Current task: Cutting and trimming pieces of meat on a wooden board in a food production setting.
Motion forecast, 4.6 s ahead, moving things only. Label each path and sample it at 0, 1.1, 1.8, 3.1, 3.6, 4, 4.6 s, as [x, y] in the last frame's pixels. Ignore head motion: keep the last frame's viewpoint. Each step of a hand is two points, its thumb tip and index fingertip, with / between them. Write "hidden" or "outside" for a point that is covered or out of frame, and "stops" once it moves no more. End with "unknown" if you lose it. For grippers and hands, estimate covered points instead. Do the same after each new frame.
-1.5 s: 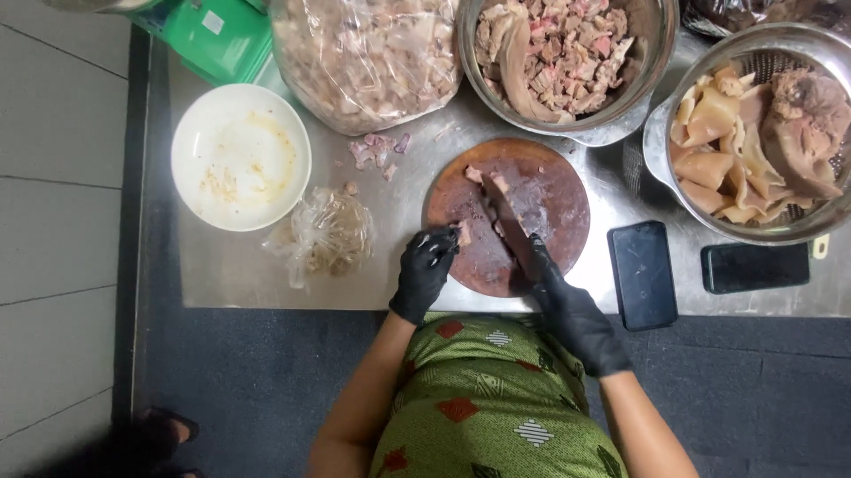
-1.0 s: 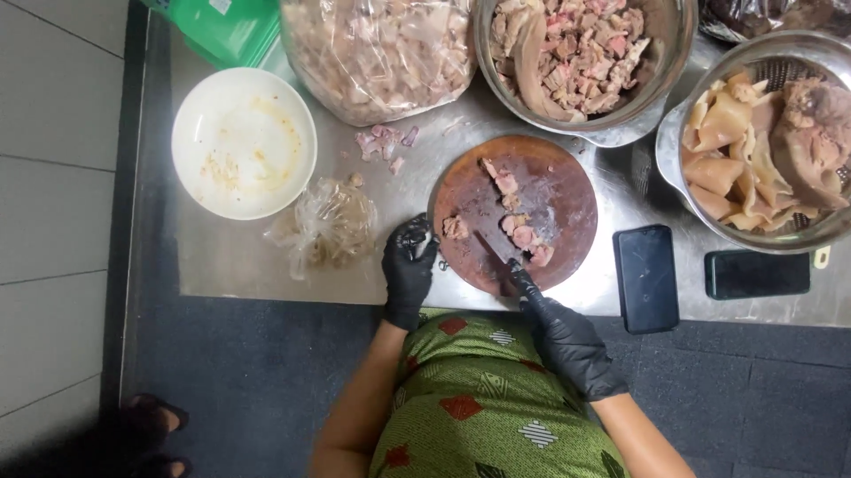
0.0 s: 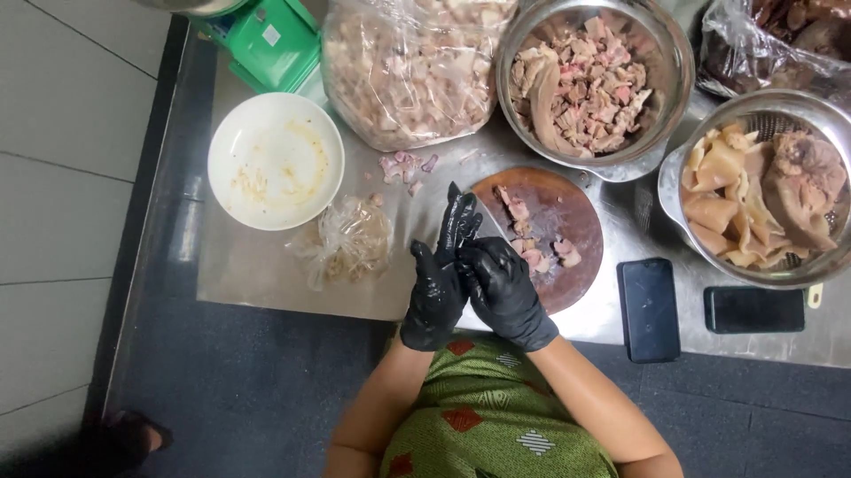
left hand: [410, 238]/[457, 193] [400, 243]/[457, 202] [431, 261]/[453, 244] [587, 232]/[558, 236] [543, 250]/[533, 244] [549, 292]/[544, 300] [563, 243]/[568, 221]
right hand: [462, 263]/[455, 252] [447, 301]/[439, 292] [447, 218]/[424, 239] [606, 247]/[544, 211] [638, 230]/[581, 164] [664, 236]/[623, 162] [660, 254]/[602, 173]

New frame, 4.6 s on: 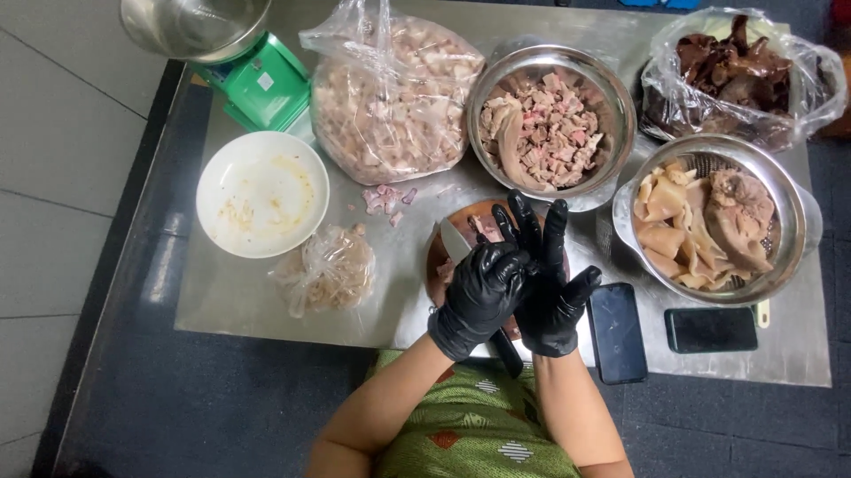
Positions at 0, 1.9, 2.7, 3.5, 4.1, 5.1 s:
left hand: [529, 264]/[532, 244] [480, 234]/[469, 230] [502, 284]/[496, 264] [490, 274]/[494, 254] [499, 281]/[492, 260] [458, 259]/[430, 216]
right hand: [607, 268]/[556, 201] [563, 263]/[484, 232] [475, 295]/[494, 226] [469, 312]/[492, 240] [493, 285]/[500, 242] [440, 338]/[444, 338]

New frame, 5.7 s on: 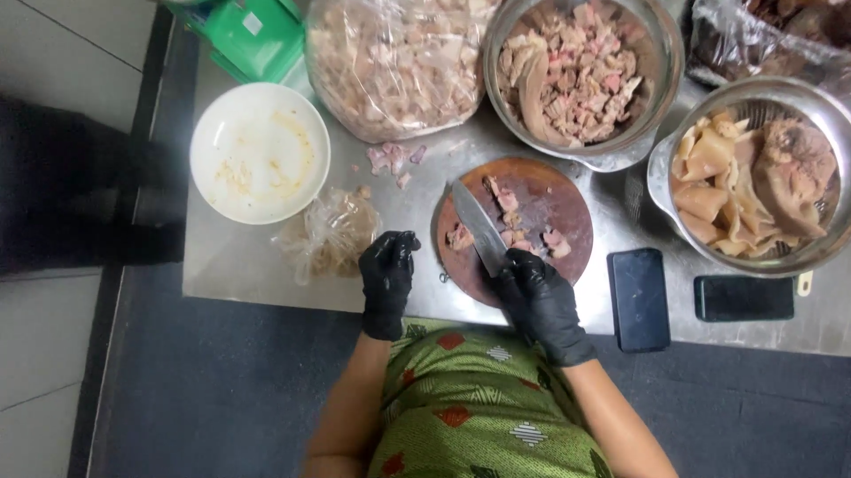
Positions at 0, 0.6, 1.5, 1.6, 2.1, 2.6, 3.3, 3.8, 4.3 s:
kitchen knife with black handle: [489, 247] [507, 244] [474, 245] [471, 244] [462, 216] [574, 214] [476, 241] [460, 190] [508, 236]
narrow meat strip: [503, 194] [503, 194] [503, 194] [503, 194] [503, 194] [496, 183] [454, 231] [443, 241] [478, 250]
left hand: [410, 238]/[417, 239] [466, 248]/[455, 230] [472, 239]/[470, 234] [472, 237]/[472, 235] [469, 240]/[466, 231] [488, 202]/[502, 178] [447, 239]/[439, 232] [448, 247]/[448, 239] [479, 260]/[475, 242]
right hand: [493, 278]/[498, 255] [513, 308]/[521, 279] [504, 313]/[500, 292] [501, 314]/[501, 294] [499, 315]/[497, 292] [570, 290]/[573, 256] [492, 326]/[487, 302] [458, 279]/[464, 249] [500, 317]/[503, 292]

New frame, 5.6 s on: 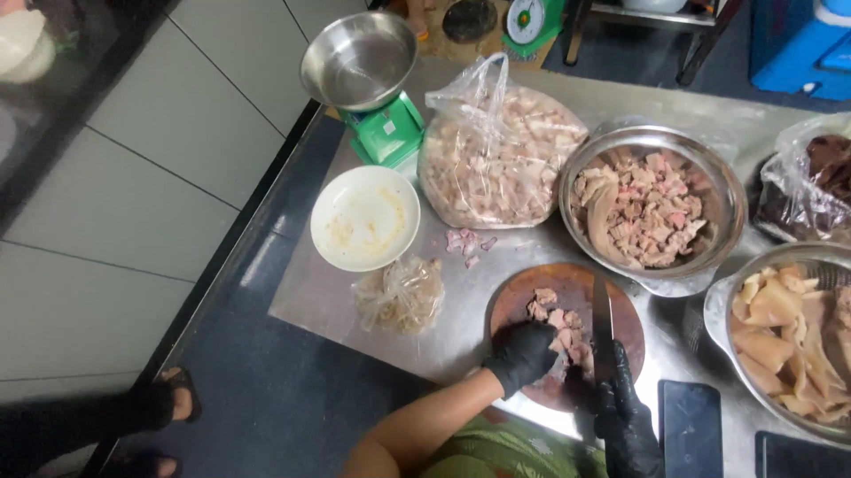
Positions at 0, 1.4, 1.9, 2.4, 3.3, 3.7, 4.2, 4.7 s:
kitchen knife with black handle: [602, 339] [636, 355] [628, 356] [621, 353] [551, 336] [612, 338] [622, 356] [615, 354]
handful of diced meat: [565, 328] [572, 314] [554, 314] [558, 316] [552, 326] [562, 303] stops
left hand: [554, 349]/[552, 344] [582, 336]/[590, 324] [606, 357]/[602, 343] [546, 330]/[554, 313] [575, 317]/[581, 305] [543, 281]/[553, 275] [556, 314]/[552, 289] [548, 313]/[552, 295]
right hand: [603, 388]/[620, 349] [627, 410]/[645, 372] [625, 420]/[636, 384] [614, 406]/[628, 369] [545, 381]/[556, 365] [593, 378]/[610, 358] [610, 405]/[634, 380] [604, 407]/[626, 376]

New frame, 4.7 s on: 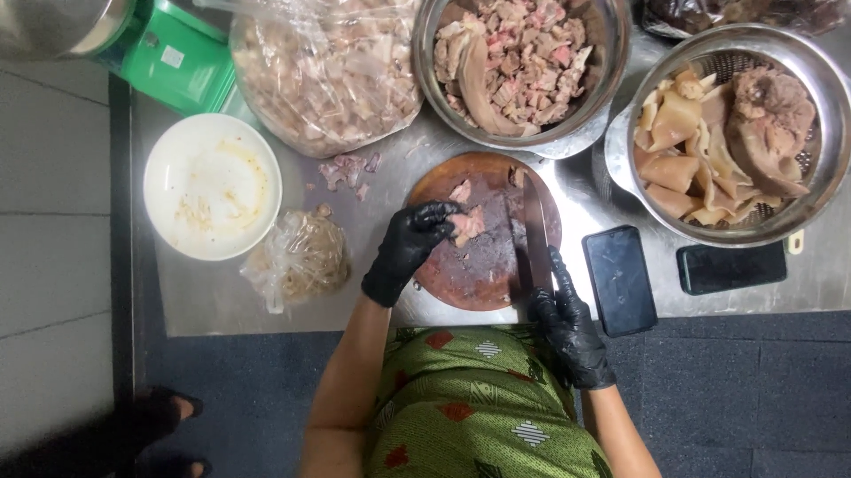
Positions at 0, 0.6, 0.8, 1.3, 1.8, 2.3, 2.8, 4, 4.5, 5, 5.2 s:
kitchen knife with black handle: [536, 239] [540, 231] [547, 214] [558, 193] [572, 166] [482, 188] [472, 200] [522, 193] [570, 208] [482, 255] [481, 250]
handful of diced meat: [464, 218] [457, 215] [482, 216] [464, 214] [544, 39] hidden hidden hidden hidden hidden hidden
long curved meat slab: [471, 80] [471, 80] [471, 80] [471, 80] [471, 80] [471, 80] [471, 80] [466, 49] [488, 187] [466, 233] [467, 235]
large folded meat piece: [769, 127] [769, 127] [769, 127] [769, 127] [769, 127] [769, 127] [752, 144] [757, 115] stops
left hand: [456, 225]/[454, 203] [461, 229]/[448, 191] [508, 221]/[491, 178] [475, 191]/[473, 175] [560, 20]/outside [720, 95]/[741, 75] [745, 102]/[787, 76] [477, 70]/[476, 60] [468, 178]/[491, 162] [444, 237]/[447, 222] [449, 240]/[452, 222]
right hand: [538, 297]/[551, 257] [542, 286]/[548, 247] [546, 262]/[555, 233] [492, 272]/[495, 245] [552, 221]/[582, 181] [506, 236]/[518, 207] [577, 265]/[592, 237] [515, 230]/[539, 192] [550, 264]/[576, 220] [547, 322]/[513, 282] [510, 325]/[501, 286]

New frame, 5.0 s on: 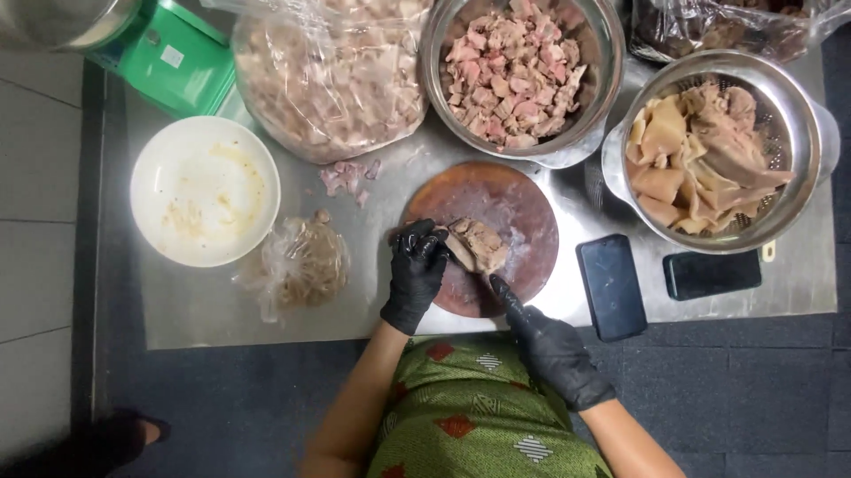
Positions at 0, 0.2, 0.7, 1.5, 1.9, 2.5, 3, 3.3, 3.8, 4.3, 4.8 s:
kitchen knife with black handle: [481, 266] [480, 261] [441, 220] [450, 225] [485, 267] [492, 245] [474, 249] [456, 222] [472, 253] [454, 228] [444, 242]
long curved meat slab: [468, 244] [466, 245] [450, 235] [444, 245] [427, 248] [454, 262] [452, 273] [450, 273] [445, 269] [445, 272] [446, 276]
left hand: [443, 249]/[446, 233] [447, 252]/[450, 234] [446, 253]/[450, 242] [437, 259]/[446, 244] [409, 252]/[415, 240] [448, 228]/[434, 214] [452, 237]/[443, 225] [451, 237]/[445, 226] [437, 246]/[430, 242] stops
right hand: [545, 332]/[513, 293] [510, 335]/[500, 297] [474, 283]/[460, 238] [474, 283]/[467, 245] [523, 335]/[517, 308] [511, 303]/[508, 266] [502, 323]/[496, 289] [484, 295]/[477, 256] [504, 320]/[502, 292] [475, 297]/[464, 258] [487, 311]/[466, 268]

